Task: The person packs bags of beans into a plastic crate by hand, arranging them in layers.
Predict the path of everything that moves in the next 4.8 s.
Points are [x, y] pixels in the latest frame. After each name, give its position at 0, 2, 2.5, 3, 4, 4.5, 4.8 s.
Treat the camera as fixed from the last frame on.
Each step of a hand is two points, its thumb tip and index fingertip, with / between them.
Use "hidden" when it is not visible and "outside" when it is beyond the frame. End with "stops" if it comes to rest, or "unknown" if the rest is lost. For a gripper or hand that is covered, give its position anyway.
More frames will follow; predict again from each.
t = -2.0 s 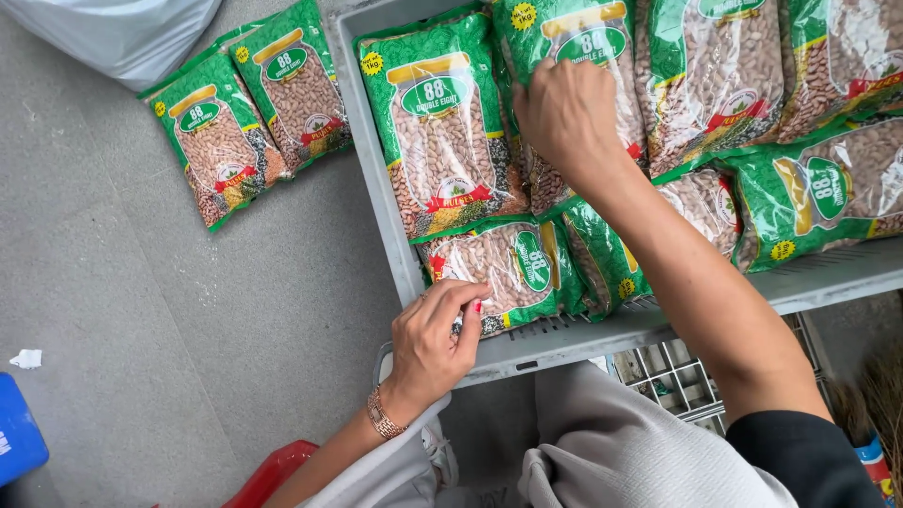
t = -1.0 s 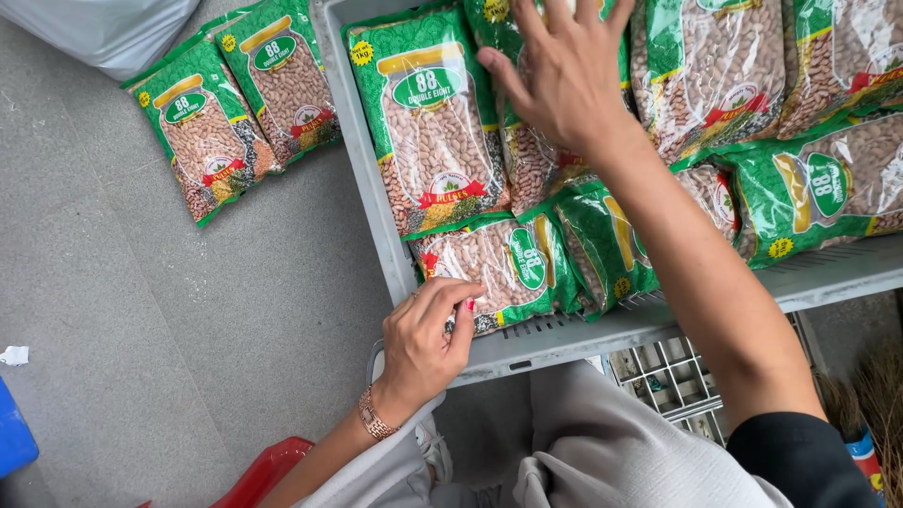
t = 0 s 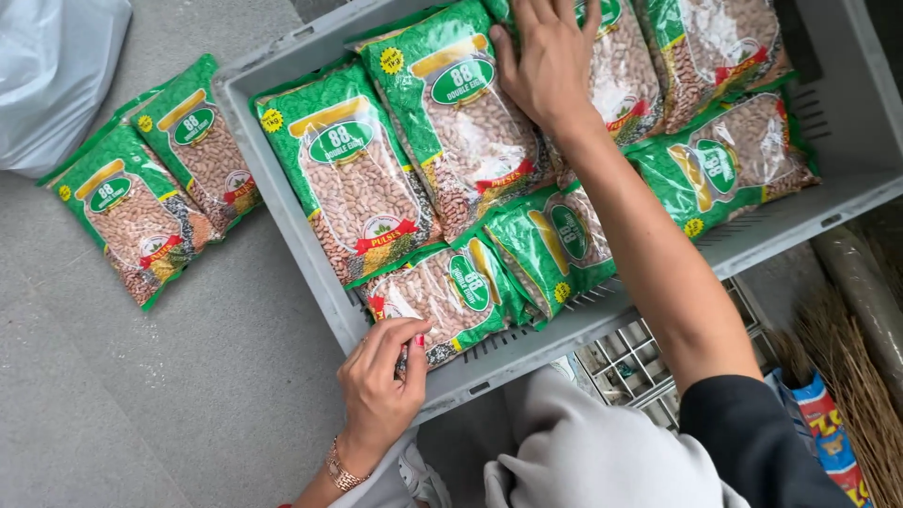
left hand: [416, 344]/[421, 326] [413, 335]/[418, 314] [417, 336]/[423, 315] [416, 346]/[419, 326] [430, 354]/[431, 335] [427, 368]/[429, 346] [432, 374]/[435, 354]

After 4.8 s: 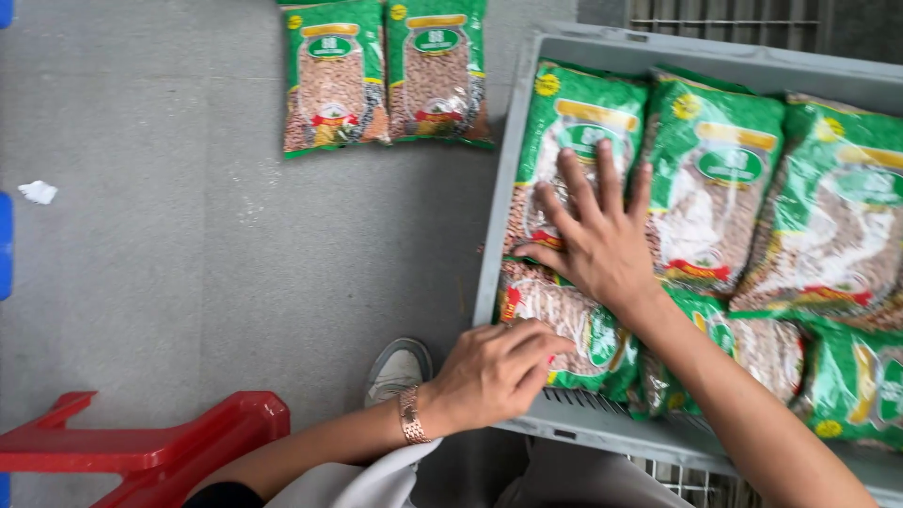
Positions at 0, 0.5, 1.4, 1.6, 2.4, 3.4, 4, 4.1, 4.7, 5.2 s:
green bag of beans: [333, 78] [333, 78] [331, 78] [326, 71] [256, 202] [198, 395] [497, 220] [502, 209] [491, 210] [482, 204]
left hand: [541, 356]/[559, 342] [503, 355]/[519, 339] [358, 126]/[364, 146] [356, 122]/[362, 140] [267, 181]/[285, 186] [218, 372]/[214, 375] [392, 116]/[432, 119] [405, 126]/[452, 121] [470, 180]/[484, 137] [459, 179]/[474, 120]
right hand: [513, 257]/[538, 185] [508, 262]/[534, 190] [525, 251]/[541, 188] [530, 244]/[549, 185] [521, 233]/[542, 174] [423, 348]/[409, 218] [528, 241]/[546, 181] [550, 209]/[530, 195] [549, 201]/[515, 190] [542, 222]/[521, 201]

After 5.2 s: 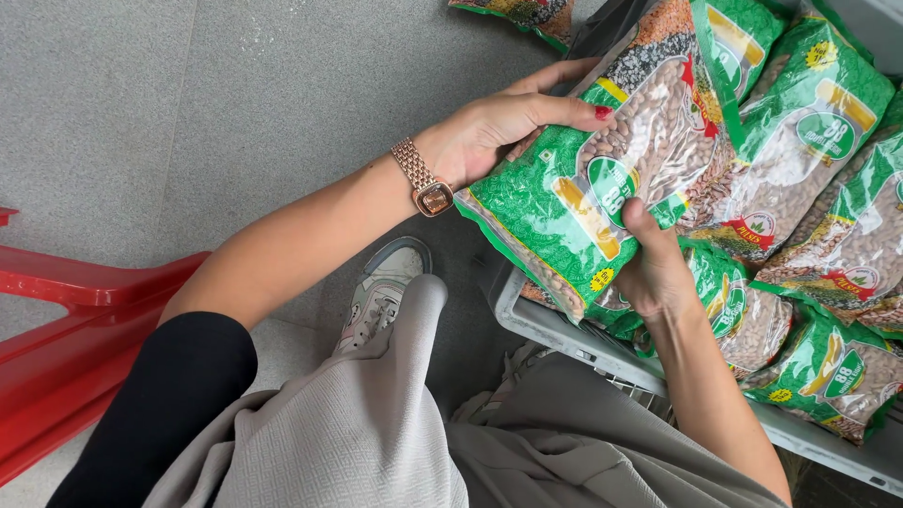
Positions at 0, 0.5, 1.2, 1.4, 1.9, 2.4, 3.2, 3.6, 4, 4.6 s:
green bag of beans: [614, 158] [613, 164] [593, 185] [584, 198] [560, 204] [546, 208] [661, 303] [627, 278] [628, 276] [638, 264]
left hand: [599, 121]/[614, 67] [592, 118]/[609, 69] [580, 134]/[599, 92] [514, 105]/[568, 149] [488, 233]/[498, 212] [499, 238]/[501, 201] [598, 304]/[603, 218] [604, 279]/[639, 251] [589, 344]/[662, 261] [579, 343]/[637, 227]
right hand: [653, 200]/[609, 175] [627, 196]/[613, 170] [597, 252]/[580, 268] [578, 257]/[552, 271] [597, 402]/[573, 372] [620, 225]/[623, 203] [758, 318]/[781, 283] [683, 292]/[691, 292] [676, 295]/[715, 316] [607, 301]/[672, 223]

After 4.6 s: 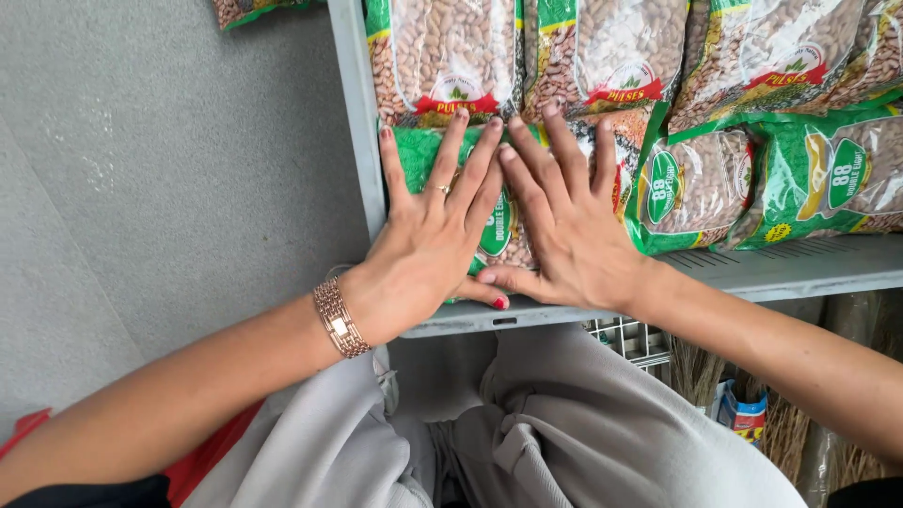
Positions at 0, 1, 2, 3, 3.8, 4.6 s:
green bag of beans: [508, 205] [525, 177] [556, 189] [577, 198] [572, 198] [579, 192]
left hand: [497, 309]/[495, 160] [504, 276]/[502, 135] [597, 117]/[572, 101] [609, 123]/[567, 121] [607, 118]/[570, 106] [621, 110]/[572, 90]
right hand: [482, 269]/[515, 144] [496, 229]/[524, 130] [649, 168]/[663, 175] [664, 114]/[711, 71] [654, 102]/[701, 100] [682, 79]/[712, 70]

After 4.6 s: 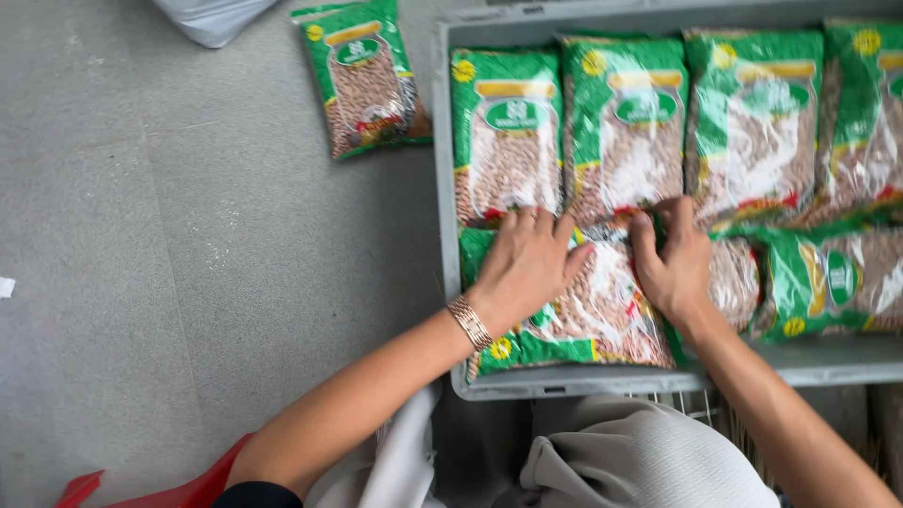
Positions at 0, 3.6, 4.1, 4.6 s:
green bag of beans: [567, 296] [604, 267] stops
left hand: [588, 241]/[553, 226] [590, 241]/[606, 186] [582, 233]/[596, 179] [573, 230]/[584, 172]

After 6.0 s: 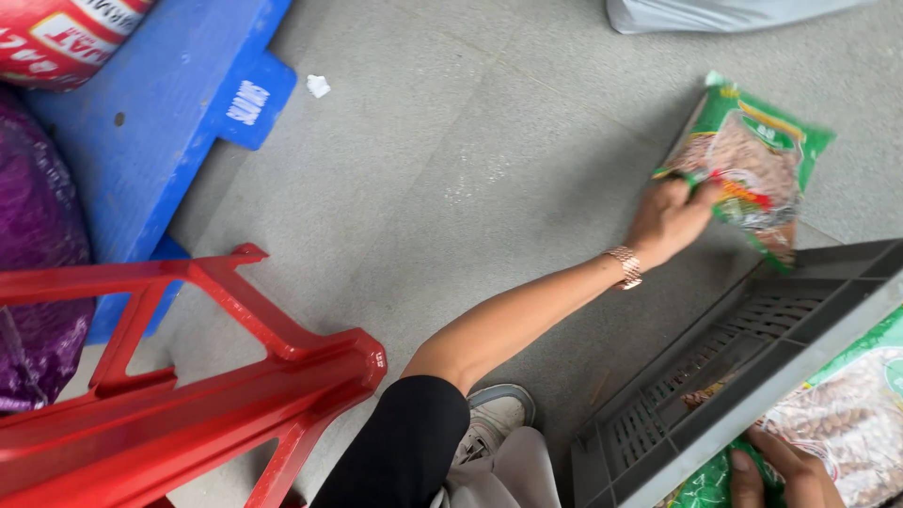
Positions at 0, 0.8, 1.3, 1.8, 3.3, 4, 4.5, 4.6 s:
green bag of beans: [745, 167] [701, 433] [697, 446] [864, 466] outside outside outside outside
left hand: [717, 187]/[689, 222] [739, 384]/[696, 388] [777, 373]/[824, 452] [672, 435]/[691, 404] [643, 431]/[661, 401] [714, 282]/[735, 297] [702, 266]/[731, 291] [698, 260]/[729, 285]
right hand: [738, 450]/[758, 445] [861, 437]/[896, 420] outside/[633, 407] outside/[743, 453] outside [889, 478]/outside [772, 438]/[801, 457] [772, 438]/[802, 458]

